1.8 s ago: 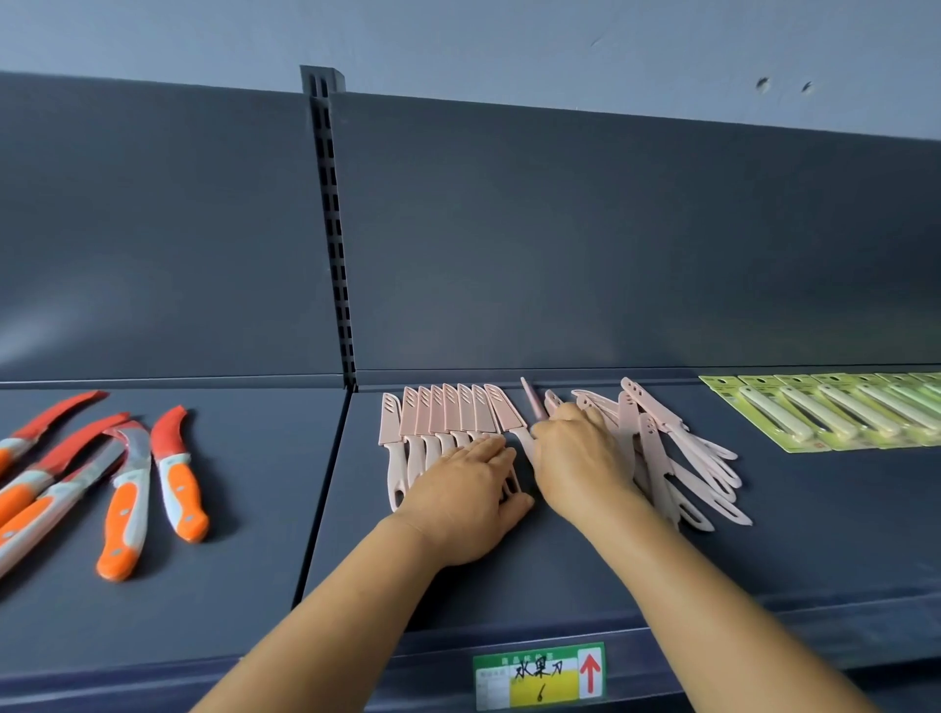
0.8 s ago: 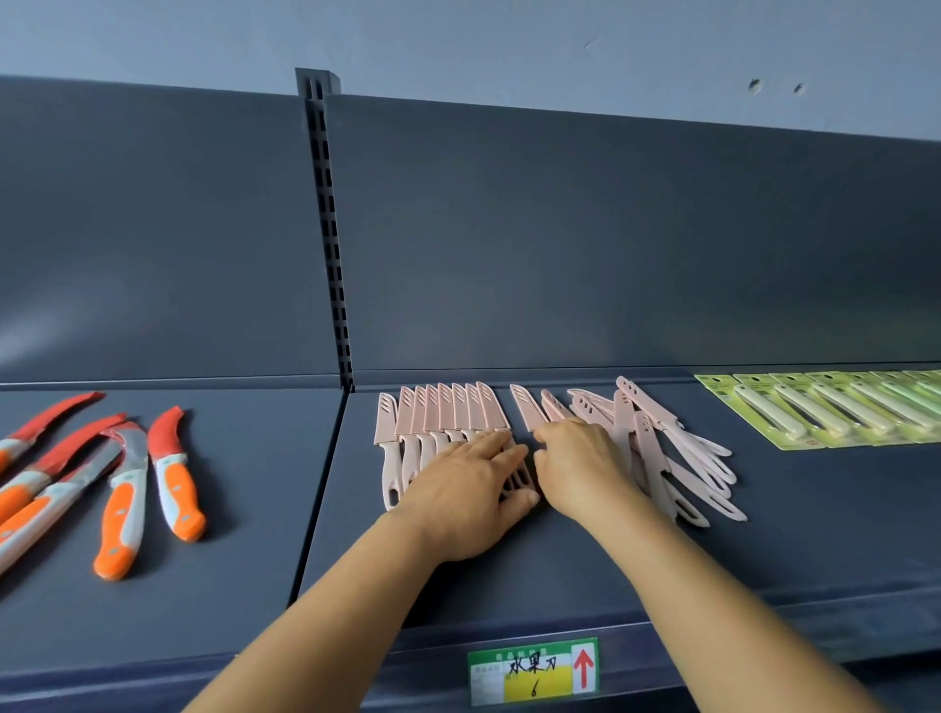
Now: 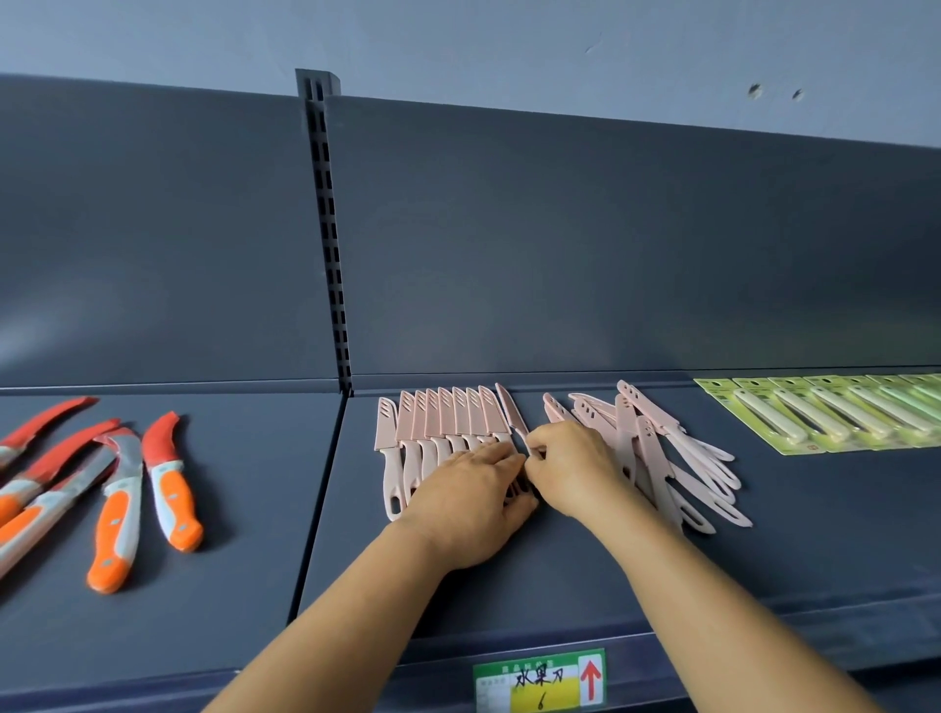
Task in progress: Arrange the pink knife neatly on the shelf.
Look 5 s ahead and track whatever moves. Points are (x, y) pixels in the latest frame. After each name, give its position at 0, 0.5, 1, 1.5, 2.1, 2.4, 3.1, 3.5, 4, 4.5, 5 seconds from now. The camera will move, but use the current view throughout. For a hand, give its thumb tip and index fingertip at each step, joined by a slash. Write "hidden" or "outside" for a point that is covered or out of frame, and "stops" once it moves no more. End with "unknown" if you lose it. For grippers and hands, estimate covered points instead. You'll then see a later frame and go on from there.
pink sheathed knife: (559, 412) (571, 440) (565, 453) (565, 453) (565, 432) (574, 435) (549, 424) (556, 424) (556, 424) (556, 424) hidden
pink sheathed knife: hidden (574, 421) (582, 430) (532, 433) (533, 424) (529, 423) (529, 423) (529, 423) (529, 423) (529, 423) hidden
pink sheathed knife: hidden hidden hidden hidden (588, 411) (588, 411) (588, 411) (587, 430) (577, 424) (562, 424) (564, 421)
pink sheathed knife: hidden hidden hidden hidden (633, 408) (633, 408) (633, 408) (633, 408) (633, 408) (633, 408) (660, 407)
left hand: (539, 488)/(532, 461) (549, 489)/(538, 435) (555, 483)/(543, 454) (554, 483)/(546, 451) (564, 482)/(559, 450) (569, 480)/(559, 433) (570, 478)/(560, 449) (569, 474)/(561, 433) (586, 482)/(572, 458) (582, 480)/(569, 454) (612, 476)/(589, 448)
right hand: (545, 455)/(549, 467) (581, 450)/(569, 414) (596, 439)/(600, 439) (561, 434)/(543, 436) (578, 466)/(566, 469) (588, 471)/(580, 464) (579, 447)/(575, 452) (601, 449)/(592, 456) (599, 450)/(598, 457) (588, 431)/(595, 450) (647, 450)/(633, 439)

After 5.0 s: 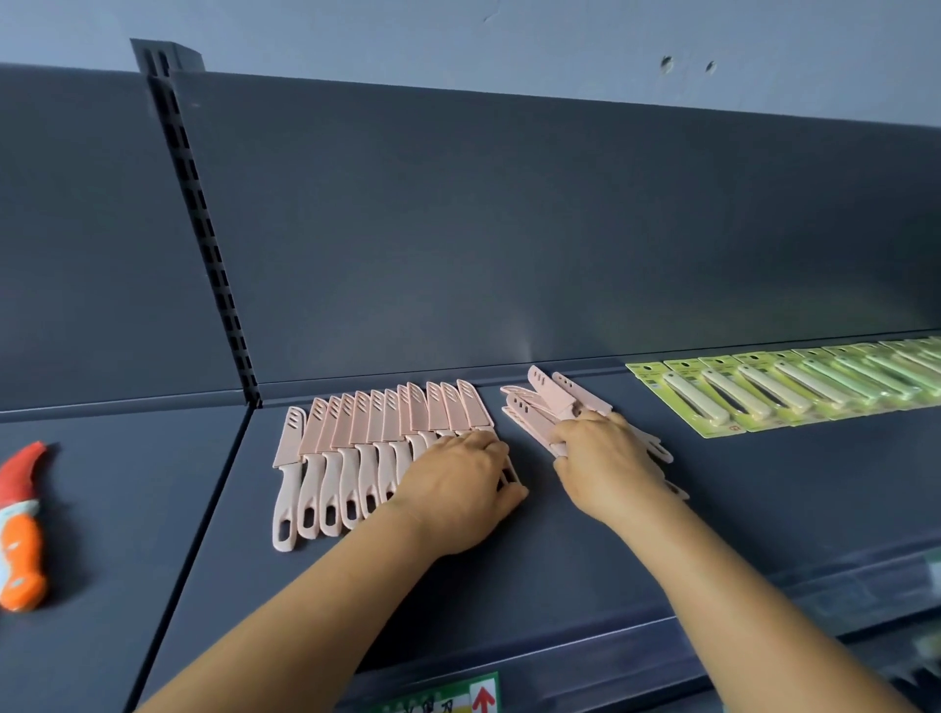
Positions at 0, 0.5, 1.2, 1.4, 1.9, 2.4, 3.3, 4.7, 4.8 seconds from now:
pink sheathed knife: (563, 404) (529, 413) (494, 415) (494, 415) (494, 415) (494, 415) hidden hidden hidden
pink sheathed knife: (535, 431) (535, 431) (554, 431) (557, 431) (519, 415) (516, 416) (517, 416) hidden hidden
pink sheathed knife: hidden hidden (575, 391) (575, 391) (575, 391) (575, 391) (578, 404) (527, 414) (527, 414)
pink sheathed knife: hidden hidden hidden hidden hidden hidden (561, 416) (595, 422) (591, 422)
left hand: (527, 477)/(509, 447) (530, 473)/(515, 441) (546, 472)/(527, 419) (546, 473)/(525, 429) (543, 476)/(527, 429) (545, 474)/(529, 423) (560, 473)/(544, 428) (580, 469)/(558, 424) (579, 468)/(558, 422)
right hand: (567, 445)/(556, 433) (549, 417)/(540, 424) (582, 448)/(558, 441) (591, 453)/(569, 444) (529, 419)/(533, 429) (540, 418)/(543, 428) (596, 426)/(582, 418) (613, 429)/(603, 426) (604, 428)/(600, 428)

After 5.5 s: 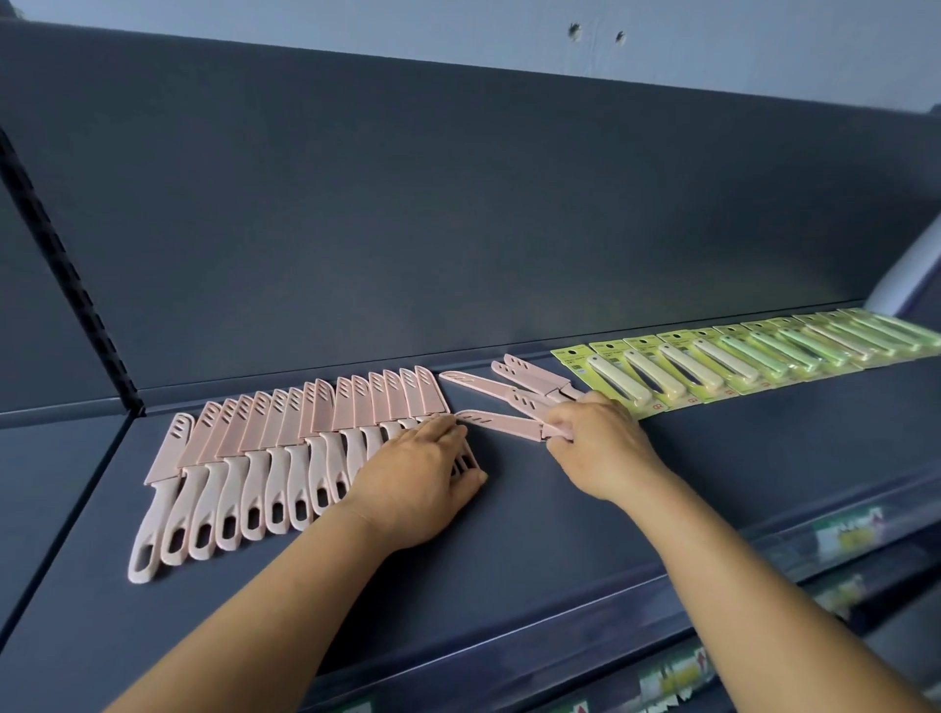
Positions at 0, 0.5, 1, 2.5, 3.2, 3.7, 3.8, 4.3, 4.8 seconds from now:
pink sheathed knife: (540, 407) (565, 408) (455, 398) (452, 402) hidden hidden hidden hidden hidden
pink sheathed knife: (535, 429) (551, 436) (551, 436) (473, 407) (474, 405) hidden hidden hidden hidden
pink sheathed knife: (532, 382) (532, 382) (532, 382) (532, 382) (540, 390) (500, 399) stops
pink sheathed knife: (498, 390) (498, 390) (498, 390) (498, 390) (498, 390) (512, 386) (514, 386) (521, 384) (529, 389)
left hand: (485, 464)/(472, 418) (488, 465)/(475, 417) (486, 460)/(469, 385) (502, 460)/(488, 414) (518, 459)/(499, 416) (517, 458)/(500, 419) (518, 458)/(500, 415) (527, 457)/(512, 399) (535, 454)/(526, 412)
right hand: (556, 430)/(542, 423) (595, 415)/(576, 412) (483, 404)/(467, 401) (488, 402)/(502, 420) (548, 406)/(538, 392) (520, 398)/(497, 385) (508, 400)/(486, 383) (560, 406)/(536, 404) (554, 403)/(547, 415)

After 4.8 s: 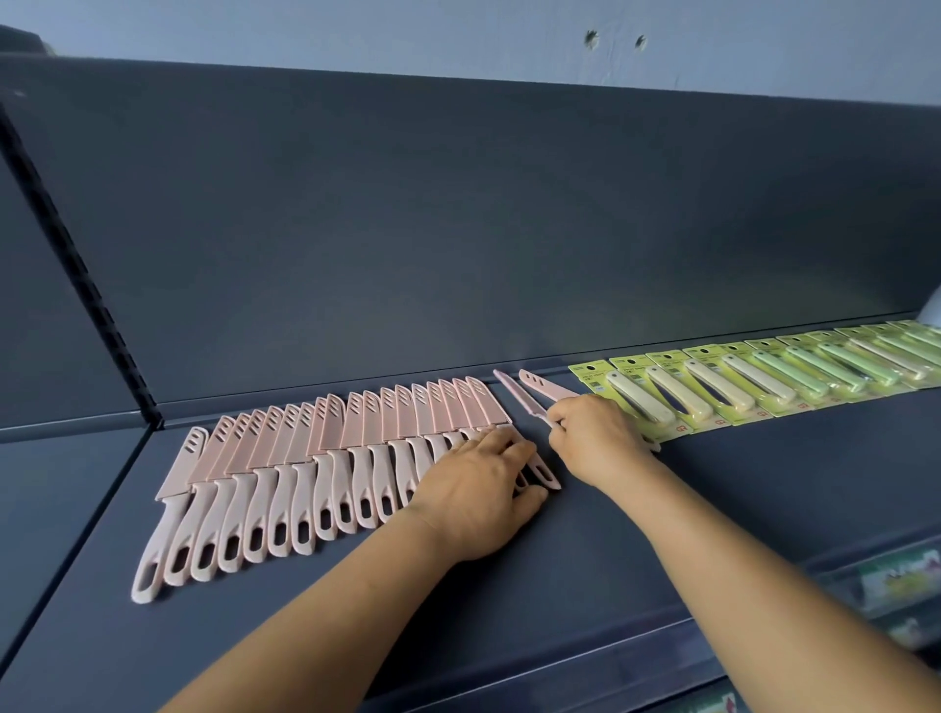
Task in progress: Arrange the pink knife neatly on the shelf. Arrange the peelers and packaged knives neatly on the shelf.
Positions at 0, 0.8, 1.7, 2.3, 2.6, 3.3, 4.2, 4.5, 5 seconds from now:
pink sheathed knife: (537, 412) (517, 414) (517, 414) (517, 414) (517, 414) hidden hidden hidden hidden
pink sheathed knife: (563, 394) (581, 403) (543, 414) (536, 415) (534, 413) (529, 439) hidden hidden hidden
left hand: (545, 478)/(537, 432) (557, 475)/(544, 420) (553, 469)/(527, 411) (533, 468)/(507, 423) (535, 478)/(507, 429) (393, 521)/(379, 450) outside outside outside
right hand: (567, 423)/(560, 436) (597, 420)/(583, 405) (552, 419)/(542, 425) (548, 429)/(534, 407) (531, 433)/(527, 405) (436, 476)/(444, 436) outside outside outside

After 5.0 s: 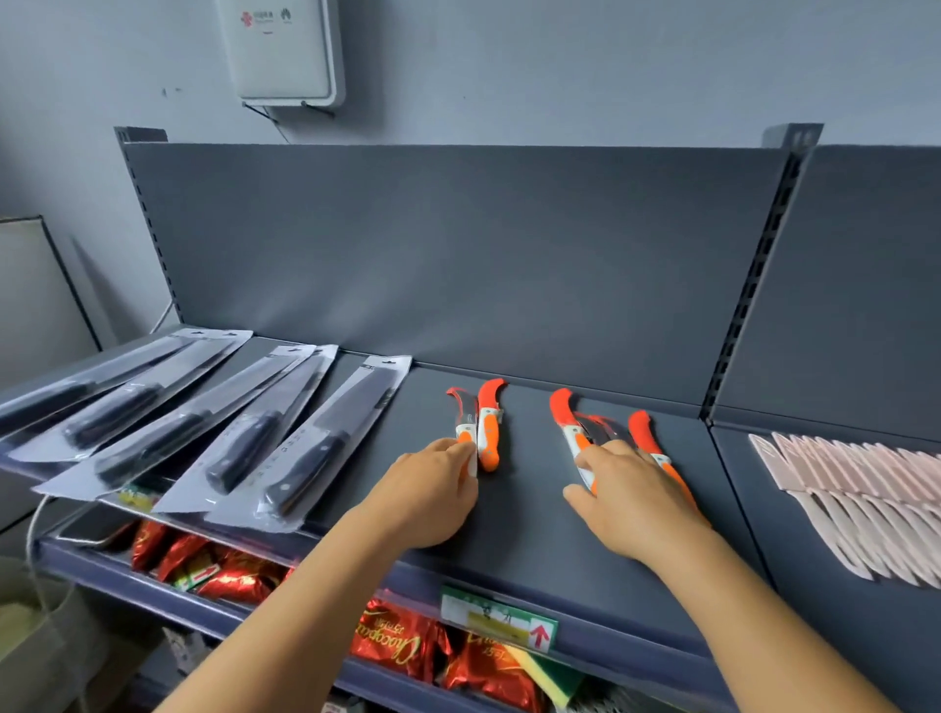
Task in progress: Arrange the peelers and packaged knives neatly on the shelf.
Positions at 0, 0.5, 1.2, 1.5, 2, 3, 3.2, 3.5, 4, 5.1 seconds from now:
orange curved peeler knife: (466, 431) (475, 420) (468, 420) (472, 408) (486, 416) stops
orange curved peeler knife: (490, 416) (505, 414) (514, 429) (519, 431) (520, 426) (511, 425) stops
orange curved peeler knife: (575, 435) (579, 429) (551, 436) (552, 438) (549, 432) stops
orange curved peeler knife: (606, 437) (615, 443) (615, 443) (615, 443) (615, 443) (622, 451) (623, 448) (594, 434) stops
orange curved peeler knife: (625, 445) (625, 445) (625, 445) (625, 445) (625, 445) (650, 461) (657, 462) (628, 441) (625, 436) (620, 437)
orange curved peeler knife: (657, 460) (657, 460) (657, 460) (657, 460) (657, 460) (663, 447) (678, 448) (652, 433) (651, 442) (656, 444)
left hand: (477, 460)/(472, 477) (529, 457)/(515, 457) (500, 450)/(513, 428) (508, 457)/(519, 422) (515, 483)/(531, 423) (667, 536)/(669, 462) (673, 527)/(660, 471) (616, 496)/(617, 461) (654, 505)/(658, 457) (642, 487)/(651, 451)
right hand: (566, 475)/(572, 446) (561, 468)/(578, 434) (570, 441)/(568, 471) (538, 473)/(546, 426) (527, 482)/(540, 417) (668, 478)/(645, 467) (661, 481)/(650, 459) (625, 459)/(623, 444) (653, 476)/(644, 460) (663, 463)/(651, 442)

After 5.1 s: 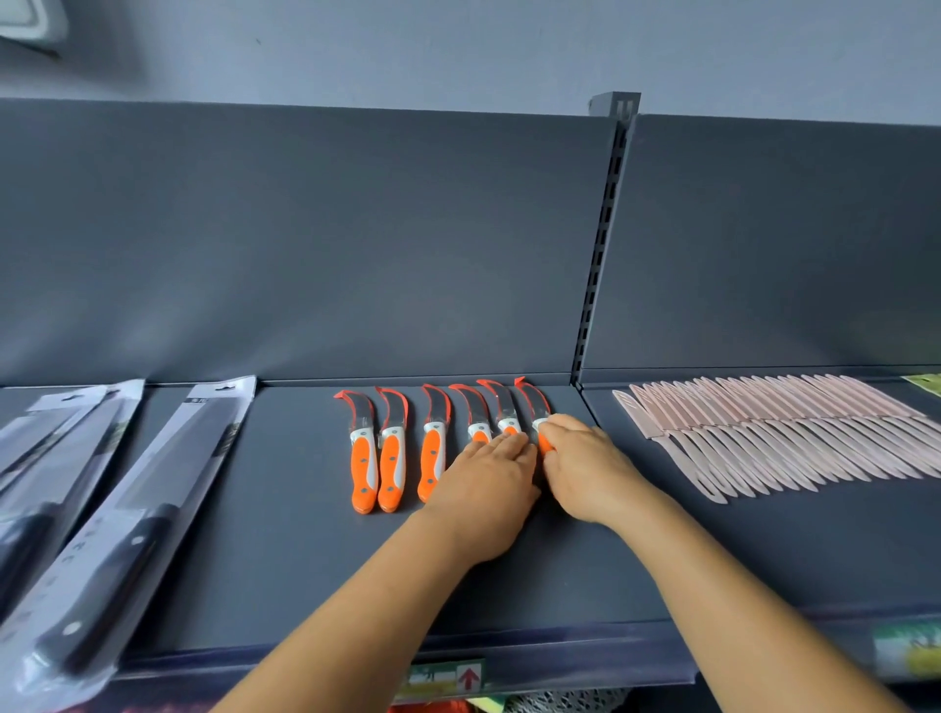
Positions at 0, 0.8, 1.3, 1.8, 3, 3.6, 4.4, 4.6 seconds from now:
left hand: (538, 473)/(538, 433) (375, 489)/(377, 460) (357, 490)/(369, 452) (323, 502)/(324, 448) outside outside outside outside
right hand: (552, 441)/(536, 421) (376, 491)/(379, 462) (376, 482)/(381, 431) (336, 495)/(335, 426) outside outside outside outside

